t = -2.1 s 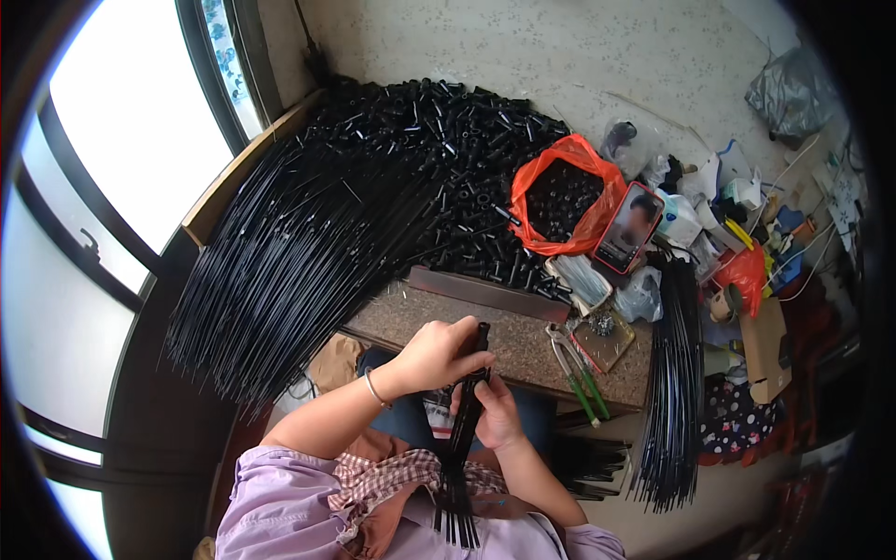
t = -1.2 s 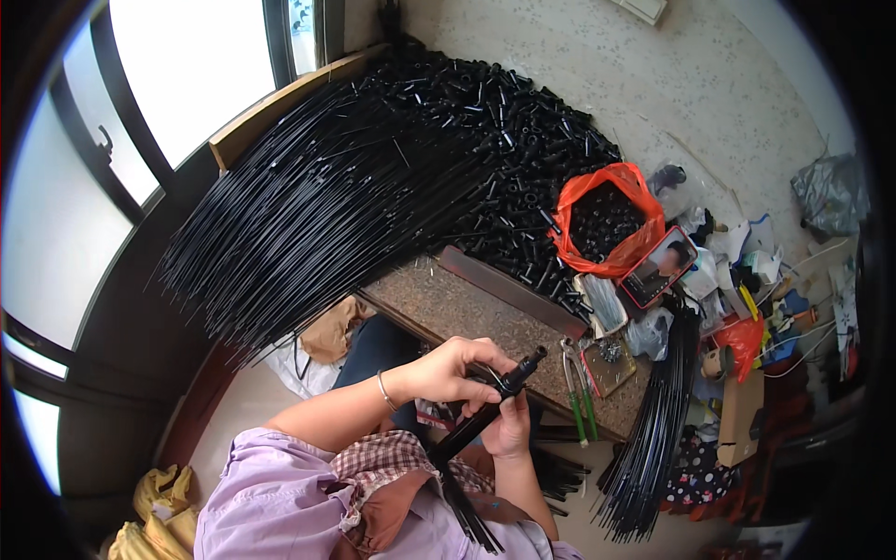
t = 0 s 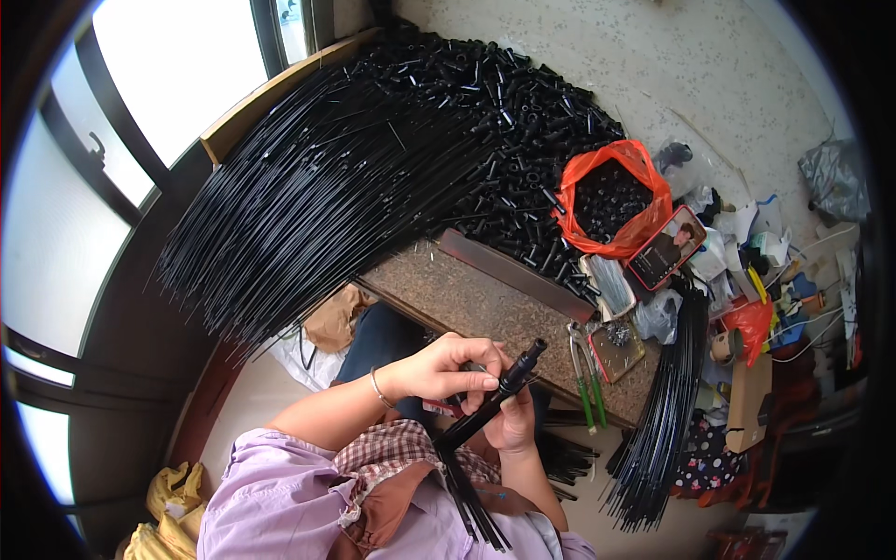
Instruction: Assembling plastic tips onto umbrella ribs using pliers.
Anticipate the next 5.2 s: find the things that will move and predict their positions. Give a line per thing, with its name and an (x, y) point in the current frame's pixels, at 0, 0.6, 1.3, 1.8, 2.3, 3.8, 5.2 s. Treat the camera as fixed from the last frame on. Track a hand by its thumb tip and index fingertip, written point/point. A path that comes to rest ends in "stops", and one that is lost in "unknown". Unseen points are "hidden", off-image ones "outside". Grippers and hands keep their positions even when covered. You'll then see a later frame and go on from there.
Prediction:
bundle of black umbrella ribs with runner: (461, 431) (462, 449) (483, 382) (481, 374) (476, 360) (471, 331) (482, 301)
green-handled pliers: (584, 371) (584, 371) (584, 371) (584, 371) (584, 371) (586, 365) (536, 381)
left hand: (494, 382)/(488, 378) (481, 423)/(481, 411) (508, 387)/(508, 360) (499, 402)/(515, 353) (488, 373)/(502, 367) (528, 346)/(515, 331) (527, 395)/(522, 251)
right hand: (511, 398)/(491, 354) (486, 436)/(476, 411) (490, 382)/(498, 372) (484, 374)/(504, 365) (490, 361)/(515, 355) (567, 395)/(584, 377) (562, 455)/(581, 426)

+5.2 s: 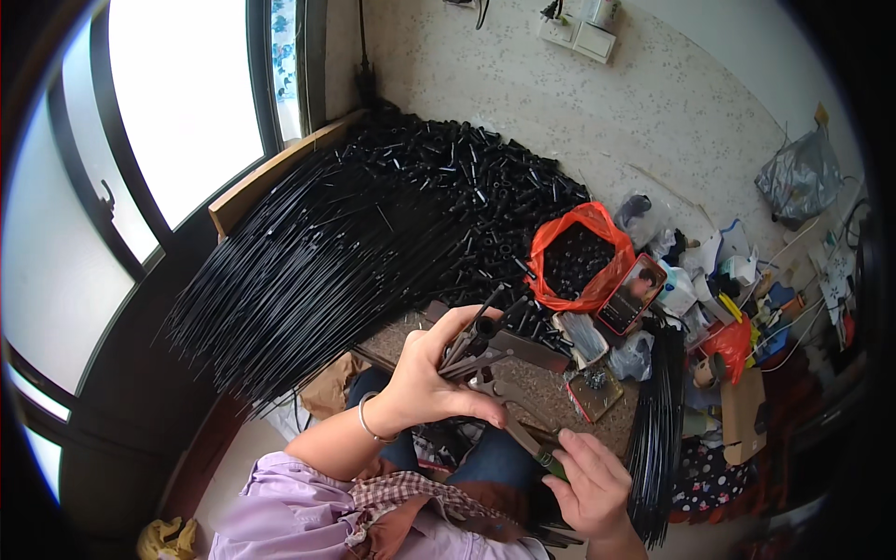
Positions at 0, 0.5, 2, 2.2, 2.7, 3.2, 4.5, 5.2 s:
bundle of black umbrella ribs with runner: (465, 356) (467, 354) (469, 349) (491, 358) (471, 348) (473, 355) (481, 377) (468, 350)
green-handled pliers: (521, 426) (534, 410) (506, 423) (504, 437) (508, 427) (520, 425) (513, 348) (561, 398)
left hand: (506, 425)/(494, 316) (510, 413)/(497, 332) (502, 430)/(503, 361) (511, 406)/(512, 365) (521, 411)/(513, 362) (498, 394)/(498, 347) (505, 407)/(504, 375) (488, 386)/(489, 368)
right hand: (547, 480)/(559, 453) (555, 430)/(567, 397) (506, 461)/(511, 445) (508, 472)/(493, 432) (488, 456)/(488, 450) (515, 463)/(531, 429) (522, 440)/(510, 401) (602, 433)/(599, 424)

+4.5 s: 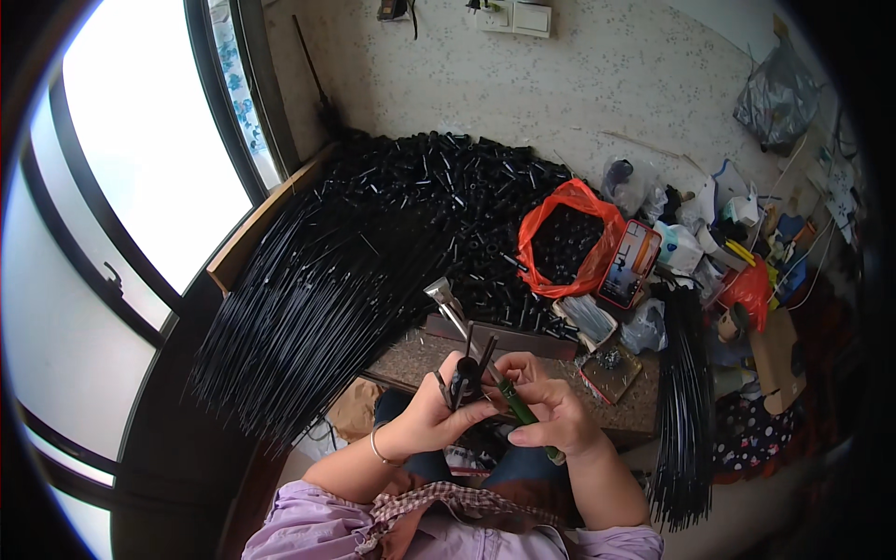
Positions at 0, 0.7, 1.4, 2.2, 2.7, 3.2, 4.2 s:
bundle of black umbrella ribs with runner: (463, 385) (442, 361) (432, 358) (425, 355) (452, 361) (451, 359) (476, 360)
green-handled pliers: (483, 353) (553, 392) (543, 410) (534, 407) (501, 451) (502, 442) (519, 438)
left hand: (495, 410)/(488, 378) (464, 393)/(468, 375) (454, 379)/(457, 368) (453, 378)/(455, 372) (473, 381)/(470, 358) (489, 384)/(478, 357) (505, 431)/(489, 359)
right hand: (513, 440)/(493, 404) (603, 421)/(596, 413) (598, 443)/(591, 430) (596, 443)/(585, 431) (501, 499)/(484, 483) (496, 492)/(489, 474) (508, 492)/(502, 463)

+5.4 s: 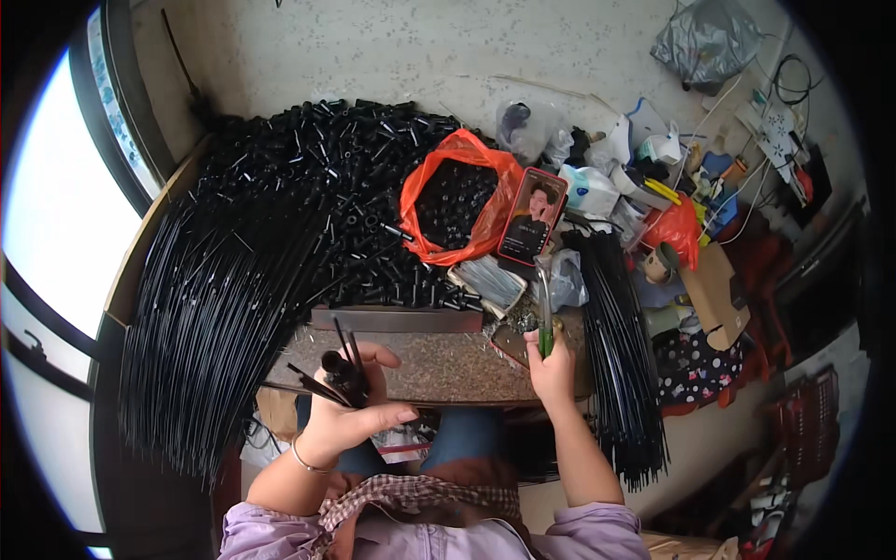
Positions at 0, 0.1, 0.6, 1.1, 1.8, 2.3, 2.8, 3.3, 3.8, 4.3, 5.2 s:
bundle of black umbrella ribs with runner: (346, 385) (368, 385) (381, 389) (414, 414) (321, 413) (336, 405) (360, 395) (311, 411) (308, 410) (211, 415) (450, 442)
green-handled pliers: (543, 308) (522, 312) (517, 307) (531, 368) (470, 370) (414, 459) (450, 437) (421, 439) (449, 392) (490, 362) (474, 361)
left hand: (414, 413)/(389, 361) (426, 417)/(404, 369) (429, 418)/(412, 385) (461, 456)/(435, 369) (373, 440)/(360, 351) (387, 452)/(372, 402) (395, 416)/(375, 390) (383, 440)/(341, 409) (362, 421)/(348, 388) (231, 436)/(241, 413) (425, 444)/(427, 457)
right hand: (520, 351)/(524, 346) (528, 334)/(536, 323) (521, 331)/(529, 321) (433, 432)/(449, 413) (445, 438)/(436, 433) (434, 498)/(410, 462) (477, 462)/(458, 422) (434, 473)/(427, 437) (455, 436)/(457, 405) (496, 387)/(517, 365) (524, 439)/(504, 425)

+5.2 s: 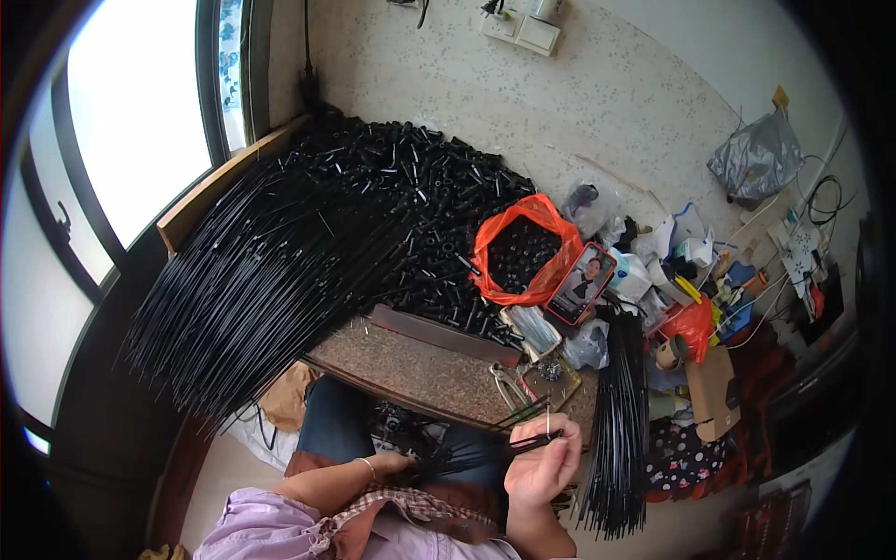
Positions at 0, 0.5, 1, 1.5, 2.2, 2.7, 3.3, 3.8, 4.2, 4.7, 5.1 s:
bundle of black umbrella ribs with runner: (462, 456) (441, 426) (488, 396) (515, 395) (461, 415) (420, 453) (427, 460) (450, 421) (434, 429) (425, 472) (438, 474)
black plastic notched cap: hidden hidden hidden hidden (494, 378) (445, 414) (468, 431) (492, 398) (462, 420) (447, 429) (453, 433)
left hand: (421, 461)/(418, 474) (480, 429)/(469, 414) (499, 297)/(500, 288) (488, 260)/(484, 260) (483, 382)/(490, 365) (434, 418)/(445, 400) (448, 447)/(460, 437) (464, 405)/(467, 396) (470, 433)/(464, 403) (434, 424)/(460, 434) (449, 445)/(460, 440)
right hand: (562, 441)/(543, 430) (499, 407)/(493, 401) (534, 374)/(530, 366) (561, 369)/(559, 362) (496, 407)/(494, 395) (453, 433)/(457, 421) (473, 437)/(474, 408) (489, 411)/(492, 389) (474, 431)/(478, 421) (441, 455)/(495, 375) (462, 452)/(490, 430)

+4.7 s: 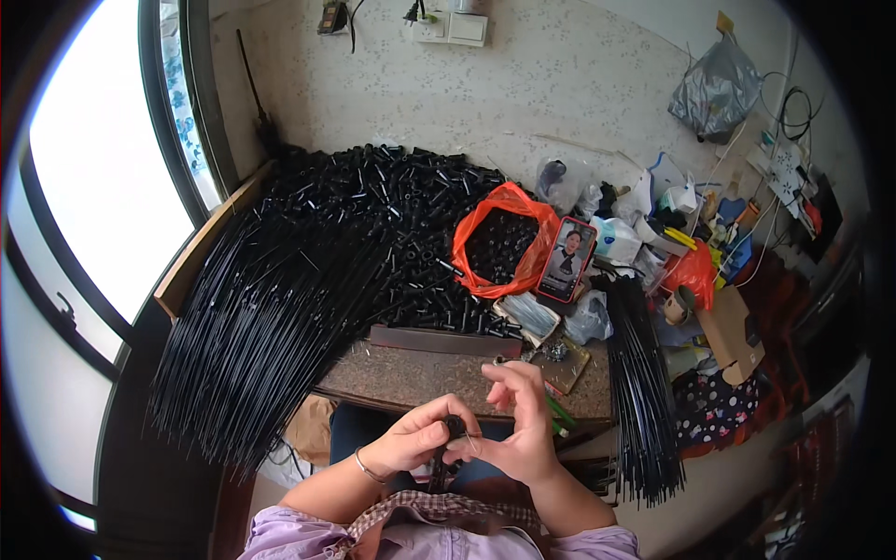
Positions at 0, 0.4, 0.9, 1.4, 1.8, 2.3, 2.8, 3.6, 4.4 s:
bundle of black umbrella ribs with runner: (440, 469) (451, 469) (445, 433) (413, 398) (400, 395) (406, 408) (411, 393) (402, 400) (426, 399)
green-handled pliers: (546, 399) (546, 399) (514, 363) (492, 390) (478, 416) (455, 457) (459, 454) (485, 413) (459, 433)
black plastic notched cap: (454, 426) (460, 428) (449, 416) (415, 376) (402, 374) (406, 375) (410, 376) (402, 383) (424, 385)
left hand: (437, 422)/(469, 428) (455, 440)/(470, 434) (462, 439)/(463, 420) (398, 351)/(451, 369) (386, 356)/(432, 365) (420, 371)/(440, 361) (438, 375)/(450, 362) (452, 437)/(447, 370) (473, 396)/(461, 372)
right hand: (453, 451)/(489, 366) (472, 445)/(492, 419) (526, 412)/(531, 394) (507, 446)/(509, 435) (520, 455)/(529, 444) (496, 485)/(483, 504) (473, 493)/(466, 473) (513, 429)/(520, 399) (456, 479)/(457, 479)

